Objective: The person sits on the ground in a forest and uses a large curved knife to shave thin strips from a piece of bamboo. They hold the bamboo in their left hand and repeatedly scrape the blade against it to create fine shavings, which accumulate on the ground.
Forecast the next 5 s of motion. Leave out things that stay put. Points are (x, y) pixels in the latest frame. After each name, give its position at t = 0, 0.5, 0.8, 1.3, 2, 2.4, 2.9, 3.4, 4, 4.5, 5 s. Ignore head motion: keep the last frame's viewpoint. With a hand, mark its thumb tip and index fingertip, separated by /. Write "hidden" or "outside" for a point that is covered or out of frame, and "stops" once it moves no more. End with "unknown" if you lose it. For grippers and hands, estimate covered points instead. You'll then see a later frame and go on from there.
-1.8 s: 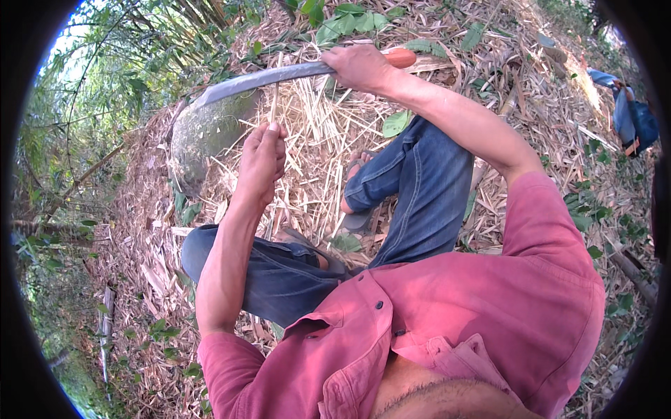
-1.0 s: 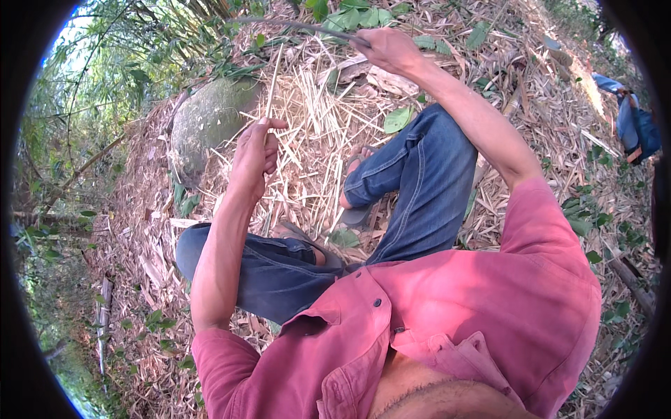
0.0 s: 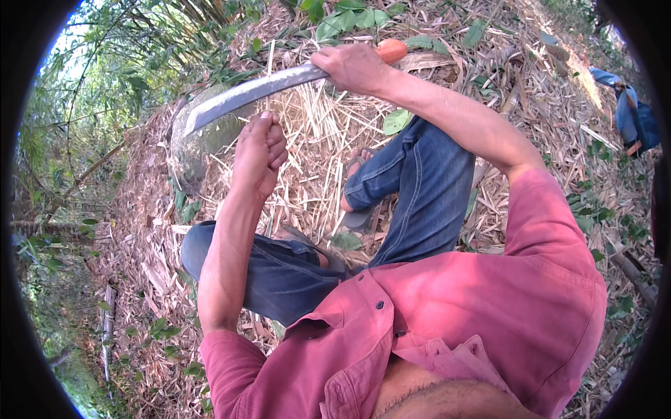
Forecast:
large curved knife with orange handle: (295, 76) (308, 51) (352, 21) (284, 97) (287, 91) (295, 72) (314, 48) (289, 101) (291, 65) (308, 32) (272, 103)
thin bamboo strip: (266, 96) (268, 97) (257, 105) (263, 90) (265, 89) (267, 101) (263, 106) (263, 97) (255, 105) (251, 106) (248, 102)
left hand: (268, 112)/(276, 119) (267, 118)/(275, 126) (261, 131)/(272, 129) (263, 122)/(273, 116) (269, 116)/(277, 116) (267, 123)/(274, 114) (264, 129)/(273, 120) (265, 122)/(264, 133) (256, 129)/(258, 113) (255, 135)/(260, 115) (254, 138)/(257, 127)
right hand: (326, 67)/(323, 61) (338, 48)/(342, 43) (367, 33)/(377, 36) (313, 90)/(313, 79) (320, 81)/(314, 74) (328, 66)/(329, 59) (336, 54)/(346, 50) (324, 92)/(323, 82) (322, 59)/(324, 55) (334, 43)/(347, 43) (308, 88)/(303, 80)

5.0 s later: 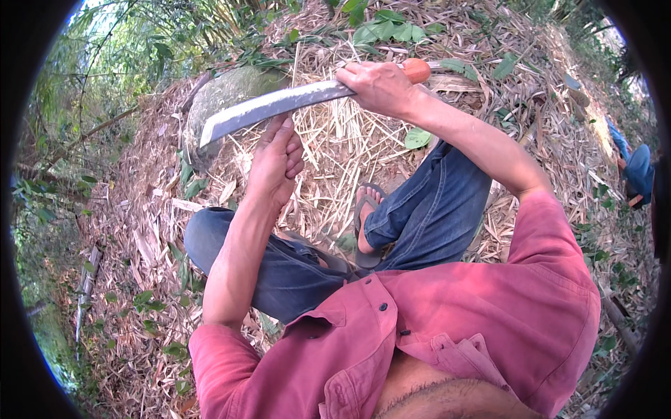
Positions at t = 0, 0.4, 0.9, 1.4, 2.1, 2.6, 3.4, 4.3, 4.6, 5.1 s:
large curved knife with orange handle: (312, 93) (342, 47) (320, 96) (349, 47) (312, 97) (358, 82) (371, 49) (295, 93) (292, 92) (287, 85)
thin bamboo strip: (292, 86) (298, 103) (300, 90) (284, 102) (249, 112) (278, 103) (297, 91) (291, 103) (288, 101) (283, 100)
left hand: (292, 124)/(295, 113) (295, 127)/(301, 112) (293, 126)/(304, 114) (278, 137)/(292, 123) (258, 119)/(267, 109) (246, 132)/(250, 131) (286, 122)/(294, 126) (291, 100)/(301, 107) (289, 101)/(297, 106) (282, 100)/(294, 102)
right hand: (351, 87)/(348, 78) (368, 56)/(373, 53) (353, 89)/(354, 83) (364, 58)/(371, 61) (299, 138)/(292, 140) (338, 110)/(334, 108) (372, 64)/(378, 62) (332, 94)/(333, 82) (331, 87)/(330, 77) (326, 79)/(326, 74)

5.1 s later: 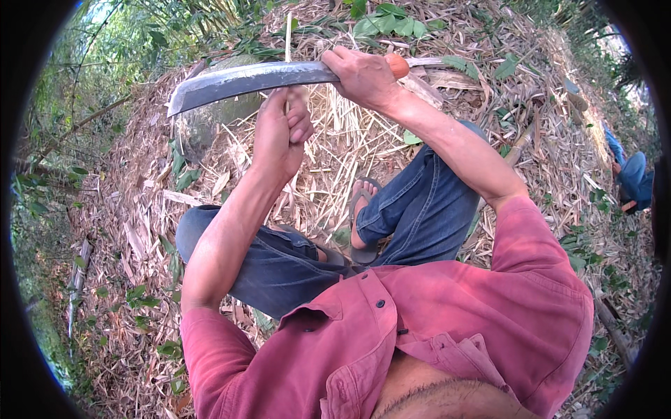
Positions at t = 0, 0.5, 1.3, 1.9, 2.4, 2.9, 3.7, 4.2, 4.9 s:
large curved knife with orange handle: (290, 73) (297, 70) (311, 78) (338, 42) (310, 84) (324, 53) (307, 97) (340, 43) (316, 82)
thin bamboo strip: (287, 89) (290, 88) (290, 94) (303, 99) (290, 98) (297, 98) (298, 84) (301, 100) (292, 104)
left hand: (287, 89)/(300, 92) (290, 92)/(301, 95) (287, 106)/(300, 111) (297, 111)/(310, 119) (286, 108)/(296, 121) (289, 112)/(300, 125) (289, 112)/(299, 127) (295, 119)/(305, 135) (287, 119)/(301, 125)
right hand: (332, 69)/(332, 64) (334, 62)/(335, 58) (344, 76)/(352, 72) (365, 51)/(373, 49) (347, 85)/(353, 76) (356, 65)/(361, 60) (344, 89)/(350, 84) (365, 55)/(372, 55) (352, 84)/(356, 77)

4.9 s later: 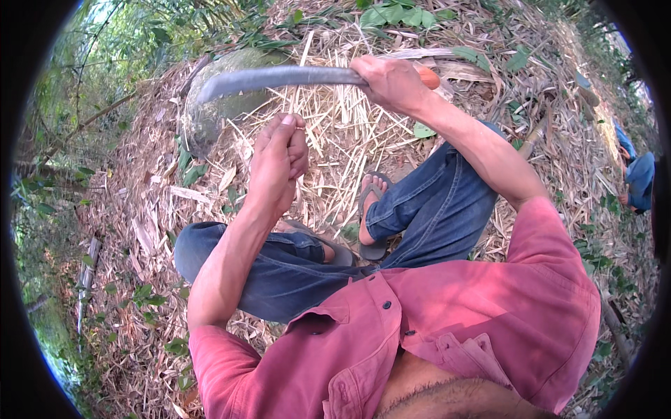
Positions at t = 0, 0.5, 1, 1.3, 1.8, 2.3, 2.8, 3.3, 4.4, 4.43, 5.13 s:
large curved knife with orange handle: (320, 75) (312, 81) (337, 31) (366, 23) (319, 84) (329, 58) (354, 37) (313, 105) (327, 84) (322, 91) (368, 38)
thin bamboo strip: (294, 101) (291, 96) (286, 95) (298, 93) (298, 72) (297, 83) (297, 90) (296, 85) (295, 93) stops
left hand: (289, 117)/(303, 122) (286, 111)/(301, 117) (283, 107)/(298, 111) (286, 114)/(304, 120) (289, 116)/(293, 106) (292, 121)/(290, 111) (283, 120)/(287, 116) (285, 118)/(298, 118) (284, 127)/(290, 120) (285, 126)/(290, 119) (279, 130)/(292, 124)
right hand: (358, 77)/(362, 70) (355, 79)/(354, 70) (370, 44)/(374, 40) (380, 36)/(387, 42) (359, 80)/(365, 76) (362, 69)/(369, 69) (376, 60)/(384, 65) (350, 106)/(353, 96) (356, 90)/(364, 88) (353, 92)/(360, 89) (385, 60)/(394, 66)

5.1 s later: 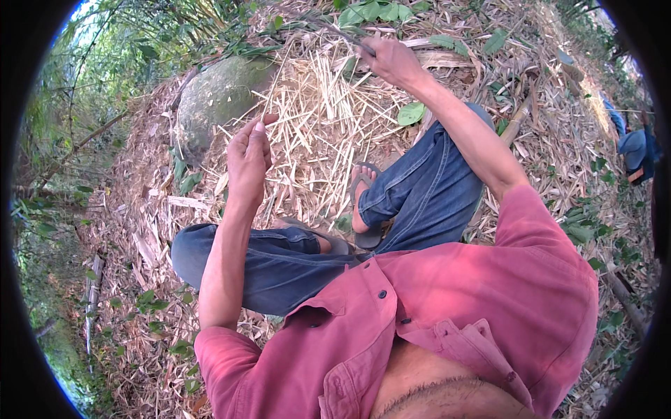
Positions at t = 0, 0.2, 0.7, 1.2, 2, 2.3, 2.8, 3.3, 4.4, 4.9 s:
large curved knife with orange handle: (342, 34) (321, 63) (363, 76) (400, 91) (403, 101) (403, 101) (391, 66) (312, 84) (288, 83) (285, 76)
thin bamboo strip: (273, 89) (275, 88) (237, 78) (242, 135) hidden hidden hidden hidden hidden hidden
thin bamboo strip: hidden hidden hidden hidden (320, 105) (294, 84) (263, 93) (279, 63) (256, 98) (239, 96)
left hand: (263, 122)/(276, 116) (264, 123)/(276, 117) (243, 120)/(252, 110) (265, 141)/(264, 139) (321, 123)/(315, 123) (295, 110)/(294, 110) (264, 121)/(271, 123) (276, 109)/(288, 108) (266, 117)/(274, 113) (265, 99)/(272, 98)
right hand: (359, 51)/(369, 57) (346, 66)/(356, 65) (415, 44)/(418, 41) (419, 95)/(423, 88) (425, 97)/(426, 94) (426, 98)/(425, 95) (405, 73)/(411, 70) (332, 87)/(343, 79) (306, 101)/(326, 104) (295, 115)/(299, 115)

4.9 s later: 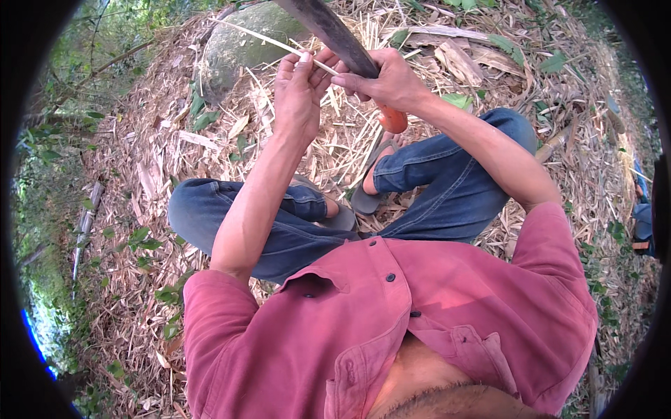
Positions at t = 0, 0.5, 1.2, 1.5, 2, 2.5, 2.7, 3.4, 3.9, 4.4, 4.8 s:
large curved knife with orange handle: (335, 34) (383, 19) (335, 51) (326, 52) (321, 57) outside (368, 5) outside (376, 2) (346, 27) (363, 1)
thin bamboo strip: (278, 43) (319, 53) (310, 26) (311, 38) (324, 37) (338, 54) (336, 46) (339, 61) (322, 61) (315, 47) (322, 60)
left hand: (307, 53)/(315, 53) (262, 71)/(261, 70) (298, 70)/(310, 75) (309, 67)/(316, 72) (322, 68)/(331, 75) (331, 84)/(339, 90) (329, 82)/(338, 92) (328, 89)/(338, 99) (318, 80)/(333, 88) (313, 70)/(321, 80) (318, 91)/(327, 98)
right hand: (337, 78)/(342, 79) (379, 41)/(382, 44) (366, 51)/(374, 49) (367, 50)/(369, 43) (363, 50)/(371, 44) (408, 3)/(418, 8) (394, 20)/(404, 21) (399, 15)/(407, 15) (400, 21)/(409, 26) (379, 32)/(385, 29) (390, 16)/(397, 24)

